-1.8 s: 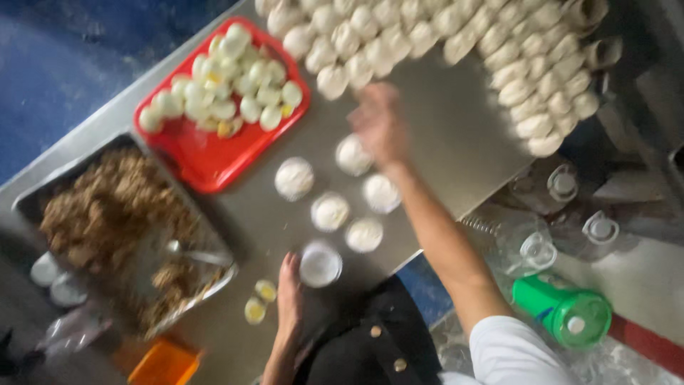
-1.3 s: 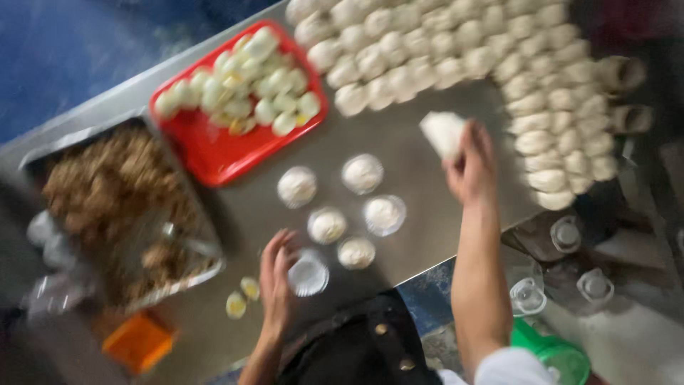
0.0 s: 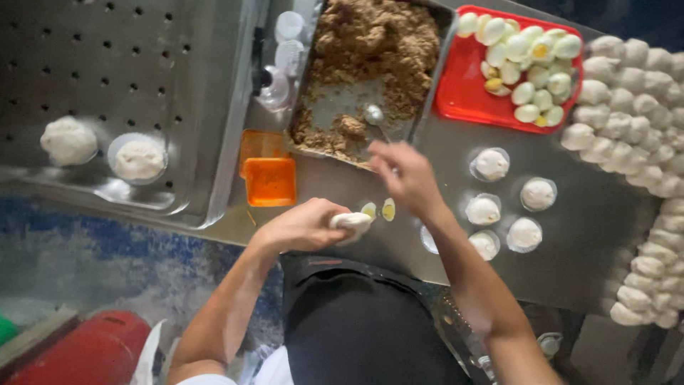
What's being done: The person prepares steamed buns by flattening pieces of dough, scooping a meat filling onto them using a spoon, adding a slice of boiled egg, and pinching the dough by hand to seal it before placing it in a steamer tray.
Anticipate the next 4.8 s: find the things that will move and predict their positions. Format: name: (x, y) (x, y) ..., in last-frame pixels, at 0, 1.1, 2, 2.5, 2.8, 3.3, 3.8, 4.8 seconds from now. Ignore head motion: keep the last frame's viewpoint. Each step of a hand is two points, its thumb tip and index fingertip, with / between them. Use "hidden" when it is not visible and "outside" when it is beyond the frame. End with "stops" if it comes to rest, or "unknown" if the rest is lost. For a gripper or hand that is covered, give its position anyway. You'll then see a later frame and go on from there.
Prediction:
white dough piece made into a bun: (351, 224) (303, 166) (312, 111) (312, 167) (334, 138) (336, 152) (341, 157) (371, 196)
metal spoon: (379, 124) (331, 131) (358, 130) (352, 150) (361, 160) (368, 165) (369, 165) (399, 147)
boiled egg slice: (389, 210) (389, 210) (389, 210) (389, 210) (389, 210) hidden hidden (403, 206)
left hand: (348, 241)/(357, 231) (303, 167)/(304, 155) (297, 107)/(305, 97) (305, 151)/(312, 147) (318, 128)/(331, 121) (339, 144)/(340, 133) (342, 149)/(342, 138) (366, 185)/(377, 178)
right hand: (378, 168)/(376, 150) (341, 133)/(331, 125) (374, 146)/(365, 128) (370, 148)/(360, 145) (369, 176)/(361, 156) (389, 182)/(385, 158) (391, 190)/(387, 169) (404, 206)/(413, 196)

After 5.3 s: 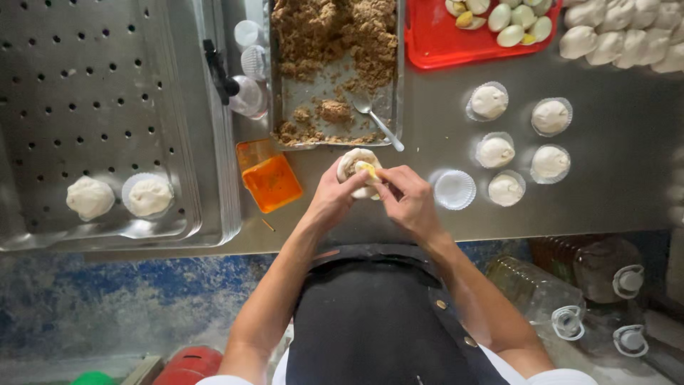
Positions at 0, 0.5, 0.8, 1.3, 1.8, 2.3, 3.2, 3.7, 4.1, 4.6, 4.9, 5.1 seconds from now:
white dough piece made into a bun: (359, 172) (365, 185) (358, 173) (371, 187) (370, 187) (374, 184) (364, 180) (363, 173) (350, 196) (353, 195) (356, 197) (356, 179)
boiled egg slice: (367, 170) (359, 188) (351, 176) (369, 193) hidden hidden hidden hidden hidden hidden hidden hidden
left hand: (364, 174)/(366, 156) (369, 186)/(376, 165) (357, 178)/(357, 149) (373, 189)/(377, 160) (380, 186)/(386, 164) (381, 200)/(385, 179) (362, 180)/(368, 156) (347, 174)/(356, 156) (349, 241)/(333, 163) (352, 214)/(363, 168) (347, 195)/(376, 174) (342, 185)/(358, 154)
right hand: (379, 185)/(379, 171) (380, 180)/(378, 168) (397, 171)/(397, 169) (395, 188)/(393, 167) (386, 191)/(386, 176) (381, 194)/(378, 184) (370, 190)/(369, 174) (368, 189)/(363, 174) (378, 198)/(371, 173) (377, 200)/(377, 186) (375, 202)/(374, 189) (378, 186)/(380, 171)

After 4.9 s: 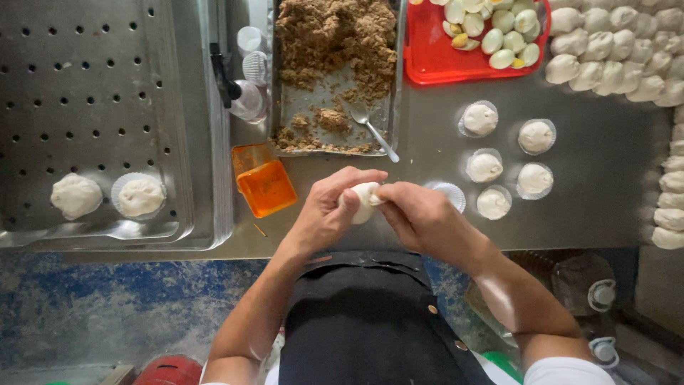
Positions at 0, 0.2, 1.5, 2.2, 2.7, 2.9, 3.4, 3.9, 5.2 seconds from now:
white dough piece made into a bun: (362, 200) (362, 183) (409, 202) (424, 200) (553, 180) (551, 193) (529, 195) hidden (33, 123)
white bun in paper liner: (484, 166) (484, 166) (484, 166) (484, 166) (484, 166) (484, 166) (479, 168) (384, 146) (17, 206)
white bun in paper liner: (534, 181) (534, 181) (534, 181) (534, 181) (534, 181) (534, 181) (534, 172) hidden outside
white paper liners: (450, 197) (450, 197) (450, 197) (450, 197) (434, 199) (428, 182) stops
left hand: (357, 195)/(381, 179) (351, 187)/(364, 160) (393, 184)/(402, 191) (404, 179)/(415, 186) (426, 183)/(423, 177) (469, 159)/(464, 158) (490, 182)/(483, 174) (368, 140)/(383, 144) (40, 120)/(5, 100)
right hand: (380, 206)/(380, 193) (382, 191)/(384, 177) (398, 233)/(422, 186) (416, 211)/(422, 192) (529, 189)/(552, 174) (524, 199)/(546, 186) (501, 191)/(541, 175) (480, 136)/(508, 119) (143, 148)/(112, 79)

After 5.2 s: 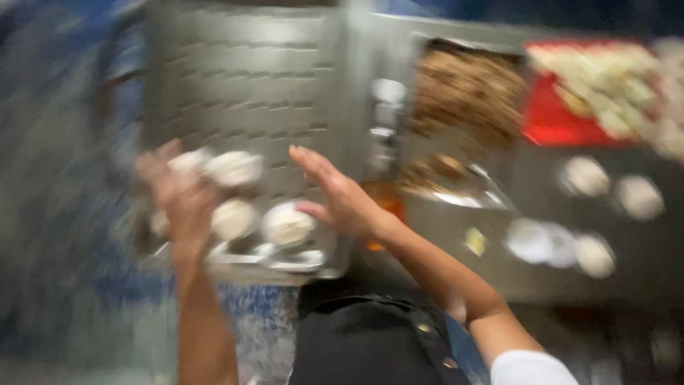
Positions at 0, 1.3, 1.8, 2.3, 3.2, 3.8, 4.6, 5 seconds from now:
white dough piece made into a bun: outside outside outside outside outside outside (619, 336) (482, 313)
white bun in paper liner: (585, 176) (590, 243) (269, 168) (140, 151) hidden hidden hidden hidden
white bun in paper liner: (639, 198) (619, 224) (291, 195) (177, 161) hidden hidden hidden (136, 141)
white bun in paper liner: (594, 256) (440, 232) (204, 196) stops
left hand: (198, 174)/(174, 153) (434, 231)/(441, 228) (272, 217)/(264, 206) (124, 298)/(130, 277) outside outside (590, 266)/(622, 247) (491, 280)/(477, 231)
right hand: (296, 216)/(292, 156) (605, 216)/(620, 212) (275, 200)/(266, 157) (198, 178)/(163, 145) (624, 298)/(630, 290) outside (642, 312)/(661, 265) (485, 304)/(481, 283)

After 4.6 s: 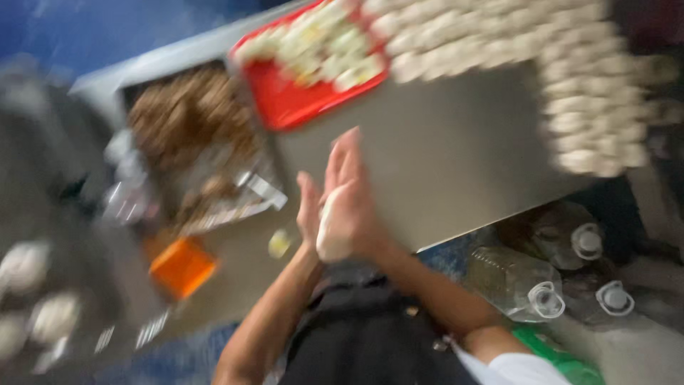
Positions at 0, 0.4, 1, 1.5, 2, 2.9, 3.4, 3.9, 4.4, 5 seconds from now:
white dough piece made into a bun: (326, 222) (159, 279) (163, 259) (167, 232) (117, 202) (184, 273) (218, 271) (193, 275) (149, 291) (144, 289)
metal spoon: (263, 189) (263, 189) (228, 171) (225, 197) (208, 197) (216, 193) stops
boiled egg slice: (280, 244) (280, 244) (280, 244) (280, 244) (280, 244) (267, 248) (282, 237) (248, 249) (239, 250) (244, 243)
left hand: (297, 174)/(341, 142) (238, 225)/(228, 187) (215, 252)/(224, 242) (213, 229)/(212, 220) (167, 201)/(177, 186) (225, 255)/(223, 246) (259, 246)/(259, 237) (248, 248)/(253, 229) (225, 255)/(226, 230) (242, 252)/(233, 230)
right hand: (322, 195)/(347, 146) (258, 245)/(254, 229) (243, 178)/(247, 169) (243, 195)/(231, 193) (222, 196)/(203, 186) (278, 250)/(252, 240) (276, 242)/(276, 234) (256, 257)/(248, 247) (246, 246)/(239, 233) (248, 248)/(250, 238)

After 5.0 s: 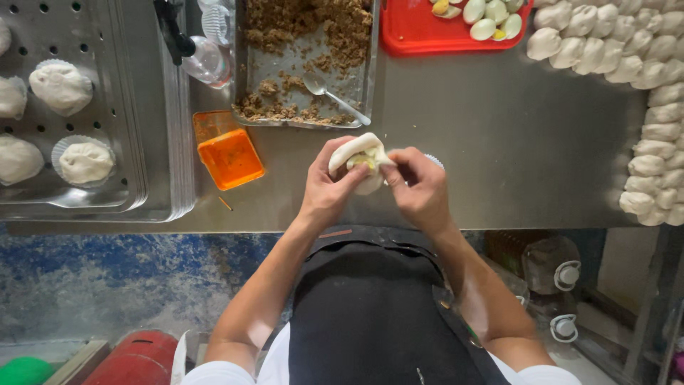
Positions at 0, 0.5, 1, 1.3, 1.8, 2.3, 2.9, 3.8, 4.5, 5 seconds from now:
white dough piece made into a bun: (360, 161) (370, 171) (370, 170) (358, 166) (362, 158) (358, 174) (378, 177) (391, 186) (412, 164) (419, 146)
left hand: (367, 169)/(361, 143) (373, 174)/(377, 149) (366, 186)/(372, 141) (346, 154)/(356, 132) (352, 161)/(350, 128) (353, 206)/(351, 143) (367, 177)/(391, 152) (395, 160)/(406, 145) (375, 139)/(363, 119) (364, 142)/(389, 147)
right hand: (384, 167)/(386, 157) (384, 174)/(389, 149) (374, 185)/(368, 166) (375, 171)/(377, 162) (372, 174)/(373, 161) (384, 186)/(379, 169) (392, 185)/(394, 168) (398, 190)/(401, 178) (405, 177)/(418, 153) (412, 160)/(438, 134)

